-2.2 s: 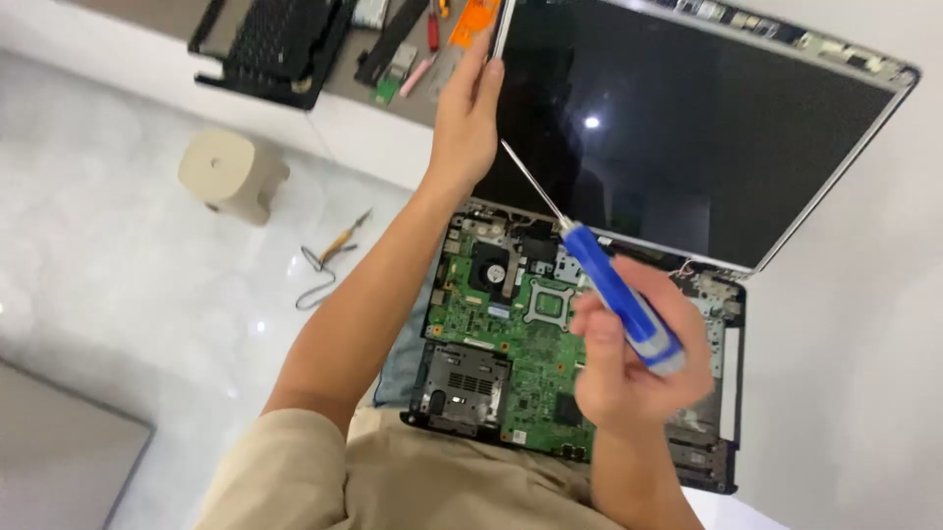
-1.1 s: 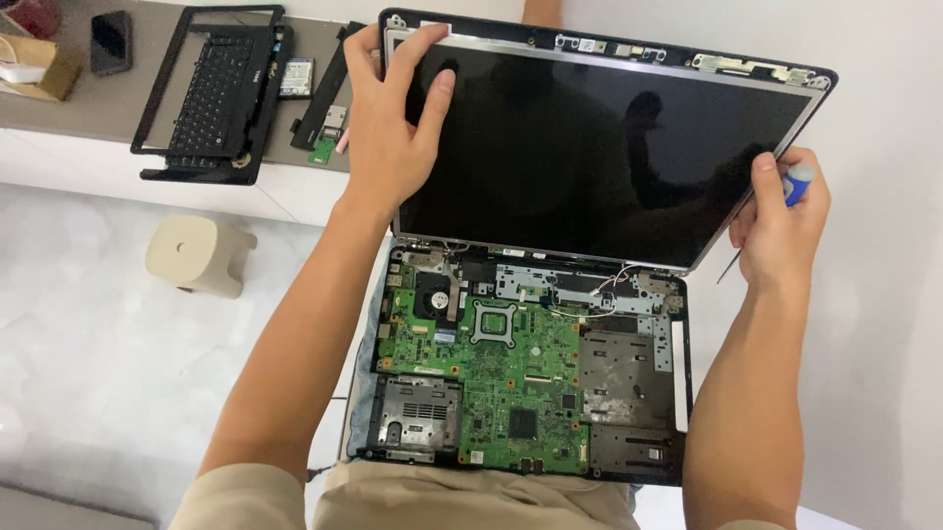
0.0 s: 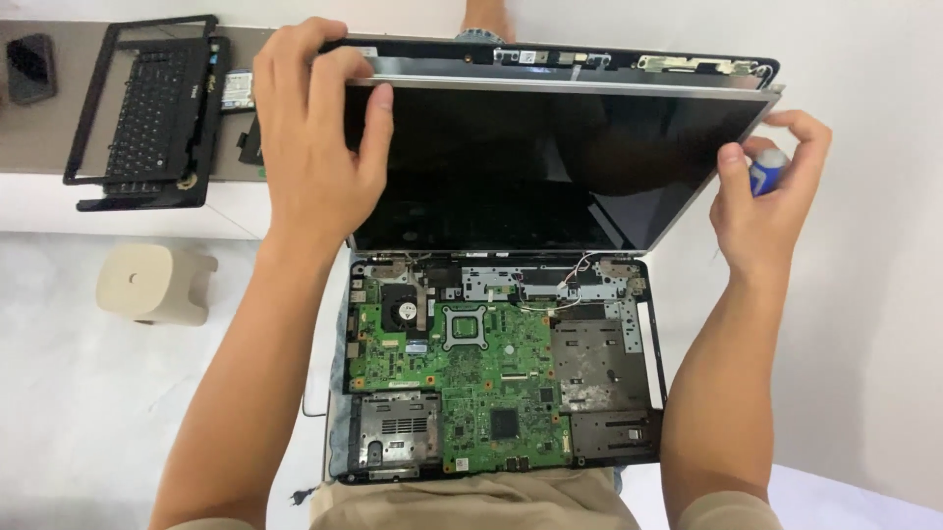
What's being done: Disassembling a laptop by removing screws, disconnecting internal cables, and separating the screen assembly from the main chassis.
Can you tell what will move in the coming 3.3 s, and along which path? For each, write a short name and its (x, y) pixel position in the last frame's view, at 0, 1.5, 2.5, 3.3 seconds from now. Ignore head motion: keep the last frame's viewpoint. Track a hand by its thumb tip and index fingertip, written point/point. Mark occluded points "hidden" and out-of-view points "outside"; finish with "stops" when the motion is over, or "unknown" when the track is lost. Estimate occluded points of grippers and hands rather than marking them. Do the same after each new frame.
left hand: (376, 87)/(365, 75) (358, 168)/(364, 152) (347, 159)/(350, 145) (345, 159)/(348, 151)
right hand: (731, 144)/(768, 126) (716, 175)/(753, 196) (732, 167)/(757, 180) (735, 169)/(751, 181)

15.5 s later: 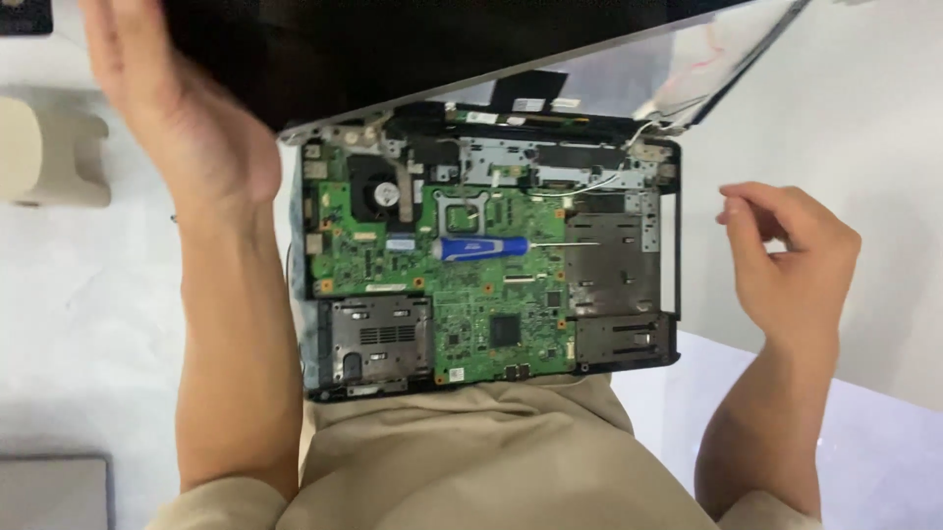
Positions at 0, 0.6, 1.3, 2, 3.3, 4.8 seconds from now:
blue-handled screwdriver: (504, 247) (469, 249) (758, 289) (660, 279) (597, 227) (634, 220)
LCD screen panel: (427, 29) (341, 27) (402, 28) (441, 9) (389, 9) (432, 386)
left hand: outside (70, 3)/outside outside outside outside (110, 283)/(153, 260)
right hand: (741, 203)/(725, 200) (478, 263)/(487, 236) (726, 309)/(723, 277) (640, 275)/(642, 291) (584, 246)/(575, 246) (628, 243)/(635, 222)

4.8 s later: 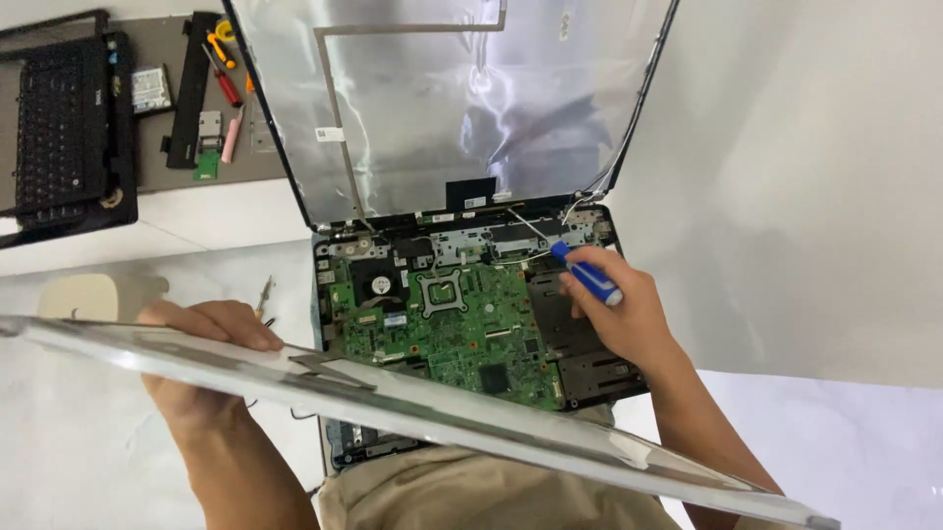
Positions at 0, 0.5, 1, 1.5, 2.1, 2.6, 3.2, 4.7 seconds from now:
blue-handled screwdriver: (576, 266) (559, 279) (553, 279) (543, 271) (550, 259) (551, 263) (527, 271) (543, 256)
LCD screen panel: (420, 412) (434, 405) (430, 391) (435, 380) (437, 378) (431, 376) (424, 378) (420, 379)
left hand: (196, 352)/(219, 341) (236, 351)/(248, 342) (239, 343)/(253, 337) (243, 337)/(258, 340) (245, 338)/(263, 339) (244, 336)/(258, 339) (242, 337)/(259, 331) (244, 334)/(261, 329)
right hand: (568, 283)/(568, 265) (547, 298)/(551, 275) (539, 295)/(550, 271) (532, 289)/(527, 269) (539, 260)/(529, 252) (541, 263)/(551, 261) (527, 287)/(516, 281) (528, 276)/(530, 268)

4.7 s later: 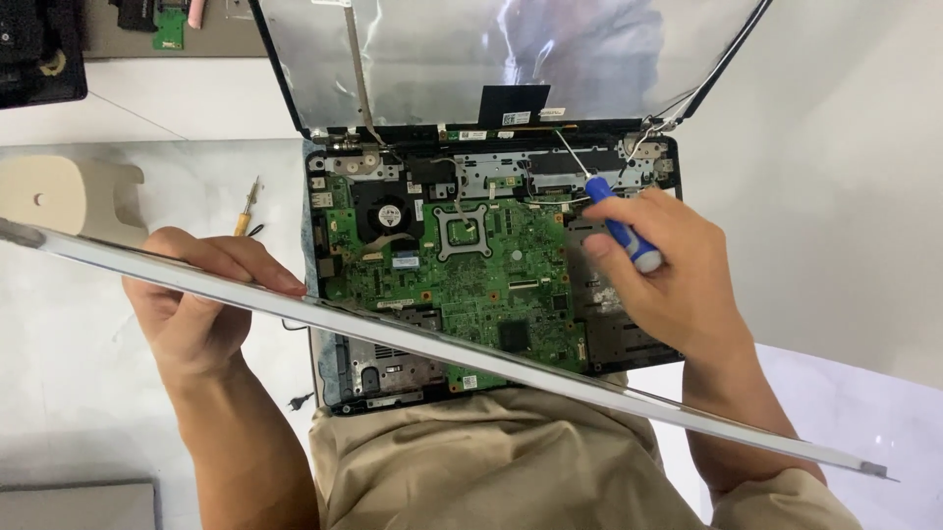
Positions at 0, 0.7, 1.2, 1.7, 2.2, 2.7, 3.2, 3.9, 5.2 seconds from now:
blue-handled screwdriver: (610, 209) (621, 203) (623, 203) (623, 203) (617, 201) (617, 209) (638, 187) (666, 147) (653, 228)
LCD screen panel: (439, 349) (437, 348) (437, 346) (439, 346) (441, 345) (443, 348) (499, 315) (474, 390) (428, 478)
left hand: (214, 284)/(238, 274) (213, 287)/(237, 273) (214, 284)/(240, 274) (216, 286)/(239, 272) (214, 285)/(241, 275) (217, 285)/(239, 275) (228, 277)/(248, 260) (223, 353)/(248, 345) (444, 177)/(447, 177)
right hand: (587, 234)/(589, 222) (616, 220)/(637, 210) (629, 237)/(667, 180) (617, 219)/(671, 151) (641, 211)/(640, 160) (615, 232)/(644, 177) (639, 201)/(628, 167) (674, 204)/(639, 160) (657, 237)/(659, 224)

